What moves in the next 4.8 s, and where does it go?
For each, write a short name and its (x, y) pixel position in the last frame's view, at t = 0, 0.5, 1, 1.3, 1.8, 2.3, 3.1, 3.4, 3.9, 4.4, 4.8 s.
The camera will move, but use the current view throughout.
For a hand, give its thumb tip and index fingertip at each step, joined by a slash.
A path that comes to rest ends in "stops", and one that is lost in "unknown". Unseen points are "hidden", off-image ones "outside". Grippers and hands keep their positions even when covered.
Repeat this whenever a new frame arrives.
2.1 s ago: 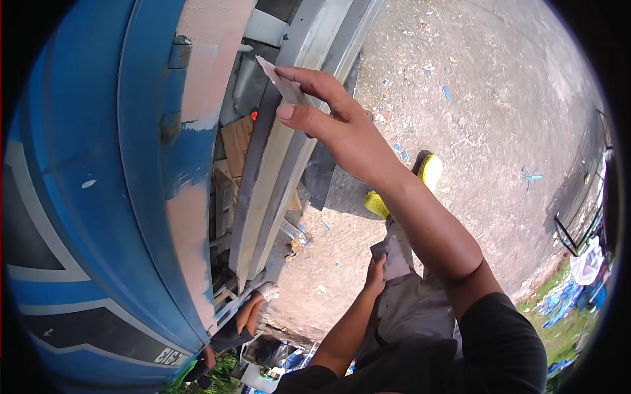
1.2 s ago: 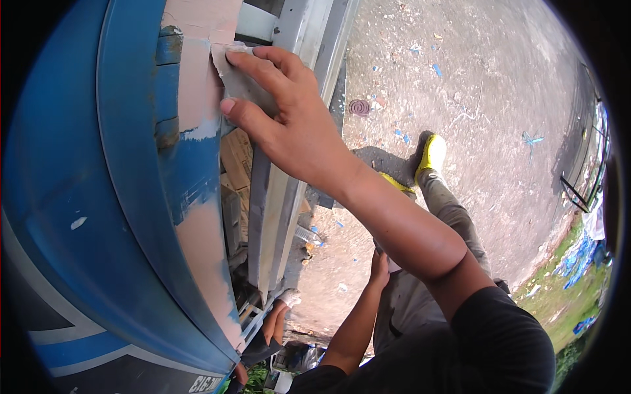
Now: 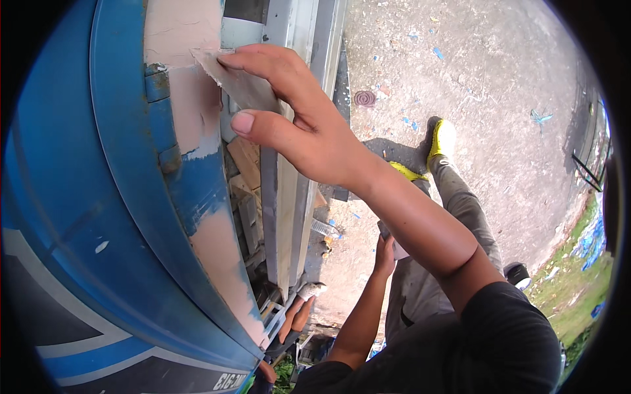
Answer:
thin metal putty spreader: (242, 86) (242, 106) (240, 63) (238, 92) (250, 143) (298, 65) (252, 155) (263, 192) (497, 149) (513, 162) (500, 186)
thin metal putty spreader: (393, 241) (392, 247) (390, 253) (392, 245) (396, 232) (396, 230) (395, 227) (394, 222) (415, 176) (464, 160) (469, 147)
left hand: (392, 233)/(389, 223) (393, 235)/(394, 228) (387, 234)/(389, 226) (384, 235)/(389, 228) (392, 231)/(380, 234) (386, 233)/(390, 224) (383, 234)/(391, 229) (381, 230)/(390, 225) (404, 169)/(402, 164) (461, 148)/(450, 142) (474, 151)/(457, 149)
right hand: (241, 129)/(232, 62) (232, 141)/(241, 93) (227, 100)/(226, 54) (219, 133)/(216, 86) (237, 194)/(220, 154) (288, 97)/(279, 54) (266, 183)/(244, 136) (293, 210)/(251, 185) (498, 168)/(494, 131) (521, 178)/(506, 158) (508, 211)/(492, 194)

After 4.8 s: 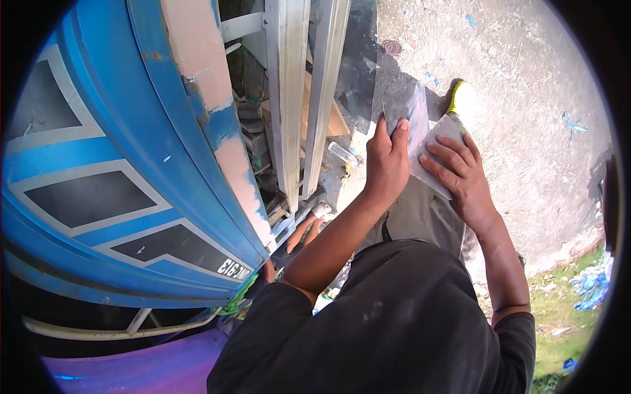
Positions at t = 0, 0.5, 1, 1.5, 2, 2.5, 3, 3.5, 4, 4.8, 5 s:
thin metal putty spreader: (441, 156) (370, 232) (366, 256) (328, 299) (322, 328) (321, 308) (305, 295) (280, 254) (275, 242) stops
thin metal putty spreader: (406, 116) (352, 184) (276, 261) (276, 292) (315, 292) (297, 303) (271, 305) (243, 301) (267, 281) (273, 281) (274, 279)
left hand: (404, 120)/(401, 116) (345, 180)/(352, 168) (259, 257)/(269, 243) (269, 295)/(269, 278) (304, 291)/(311, 281) (294, 306)/(295, 297) (272, 309)/(265, 302) (242, 305)/(234, 302) (261, 286)/(255, 275) (267, 284)/(265, 273) (267, 283)/(266, 272)
right hand: (448, 179)/(425, 159) (374, 247)/(354, 241) (367, 268)/(374, 255) (314, 300)/(323, 282) (332, 326)/(316, 335) (335, 311)/(315, 308) (315, 298)/(300, 296) (289, 257)/(279, 254) (282, 245)/(271, 244) stops

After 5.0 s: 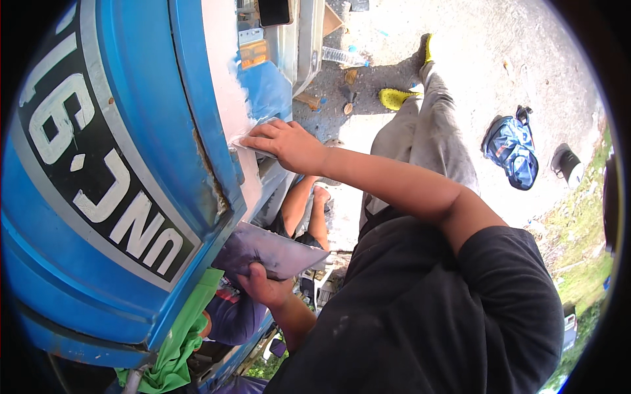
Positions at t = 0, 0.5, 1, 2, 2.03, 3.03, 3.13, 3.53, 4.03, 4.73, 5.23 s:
thin metal putty spreader: (256, 137) (306, 136) (360, 156) (259, 142) (257, 142) (257, 141) (257, 138) (253, 137) (258, 136) (263, 148) (258, 154)
thin metal putty spreader: (268, 253) (288, 202) (315, 159) (229, 235) (230, 234) (227, 230) (229, 228) (228, 228) (222, 235) stops
left hand: (247, 268)/(239, 236) (276, 213)/(269, 194) (306, 159)/(301, 144) (221, 250)/(190, 240) (222, 249)/(191, 239) (218, 241)/(195, 228) (219, 240)/(194, 228) (223, 238)/(195, 227) (215, 245)/(188, 232) (220, 246)/(185, 237) (216, 248)/(188, 232)
right hand: (276, 151)/(244, 144) (328, 145)/(295, 135) (384, 175)/(350, 171) (282, 152)/(254, 134) (281, 152)/(253, 134) (281, 148)/(247, 140) (283, 145)/(249, 138) (277, 146)/(247, 142) (280, 146)/(253, 143) (272, 157)/(259, 140) (274, 162)/(256, 145)

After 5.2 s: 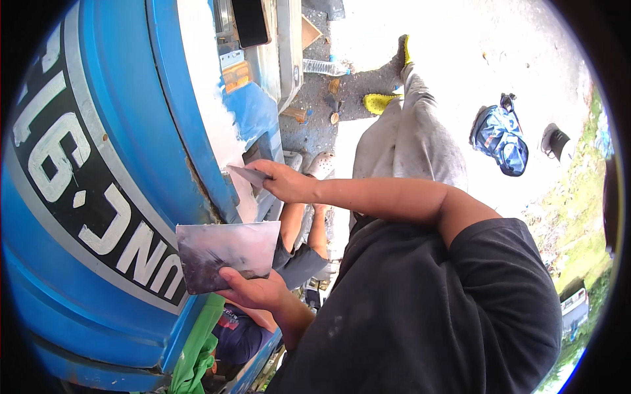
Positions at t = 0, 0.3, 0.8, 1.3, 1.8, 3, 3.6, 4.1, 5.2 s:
thin metal putty spreader: (250, 176) (329, 119) (523, 133) hidden hidden (440, 156) (479, 155) (492, 153) hidden
thin metal putty spreader: (227, 255) (263, 205) (378, 47) hidden hidden (458, 152) (493, 148) (505, 149) hidden
left hand: (220, 270)/(192, 257) (244, 220)/(234, 200) (373, 50)/(347, 10) unknown
right hand: (267, 182)/(248, 168) (341, 146)/(321, 119) (509, 186)/(497, 193) unknown

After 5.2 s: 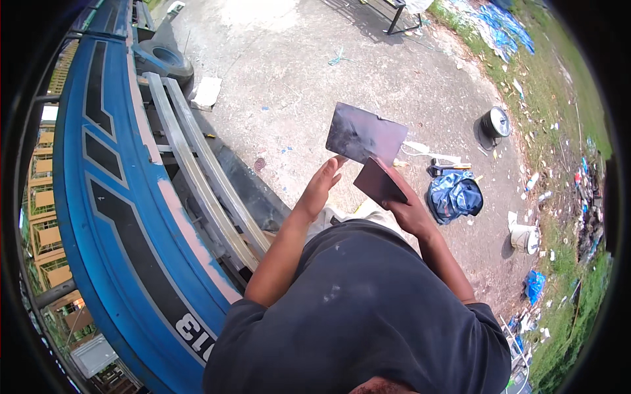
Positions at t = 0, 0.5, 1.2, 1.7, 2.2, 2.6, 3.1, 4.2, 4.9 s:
thin metal putty spreader: (379, 183) (391, 187) (294, 114) (242, 156) (267, 145) (242, 178) (236, 193) (235, 162) (274, 137)
thin metal putty spreader: (366, 135) (277, 164) (240, 159) (215, 146) (199, 153) (179, 166) (185, 169) (205, 150) (192, 147)
left hand: (330, 160)/(342, 155) (261, 170)/(266, 159) (223, 150)/(235, 138) (201, 140)/(211, 130) (188, 157)/(189, 147) (174, 152)/(180, 146) (164, 158)/(182, 152) (199, 158)/(205, 150) (183, 153)/(190, 142)
right hand: (390, 206)/(381, 165) (398, 189)/(400, 180) (298, 107)/(300, 76) (248, 150)/(234, 126) (261, 133)/(268, 122) (235, 166)/(245, 150) (230, 184)/(238, 166) (246, 173)/(233, 162) (290, 139)/(281, 131)

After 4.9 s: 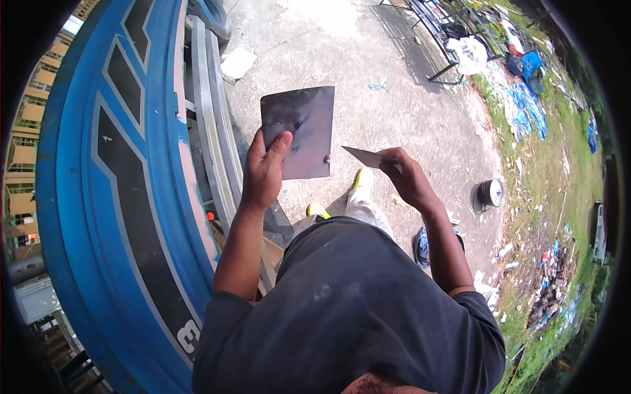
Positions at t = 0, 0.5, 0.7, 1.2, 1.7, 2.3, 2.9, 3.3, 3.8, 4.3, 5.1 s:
thin metal putty spreader: (369, 159) (338, 188) (389, 151) (371, 159) (349, 193) (340, 229) (348, 219) (358, 193) (367, 113) (320, 96) (345, 99)
thin metal putty spreader: (298, 132) (277, 115) (243, 117) (298, 179) (293, 212) (319, 257) (334, 254) (330, 223) (338, 137) (357, 103) (343, 154)
left hand: (286, 134)/(293, 124) (257, 123)/(261, 109) (225, 130)/(223, 120) (291, 180)/(271, 159) (280, 203)/(287, 208) (301, 250)/(315, 255) (313, 251)/(327, 253) (323, 220)/(324, 221) (333, 139)/(335, 140) (326, 116)/(333, 111) (338, 142)/(349, 118)
right hand: (385, 167)/(380, 156) (359, 178)/(359, 172) (396, 152)/(399, 147) (389, 161)/(386, 158) (356, 200)/(354, 196) (349, 231)/(347, 231) (358, 219)/(355, 220) (369, 195)/(368, 194) (383, 124)/(381, 123) (348, 124)/(338, 134) (354, 170)/(353, 140)

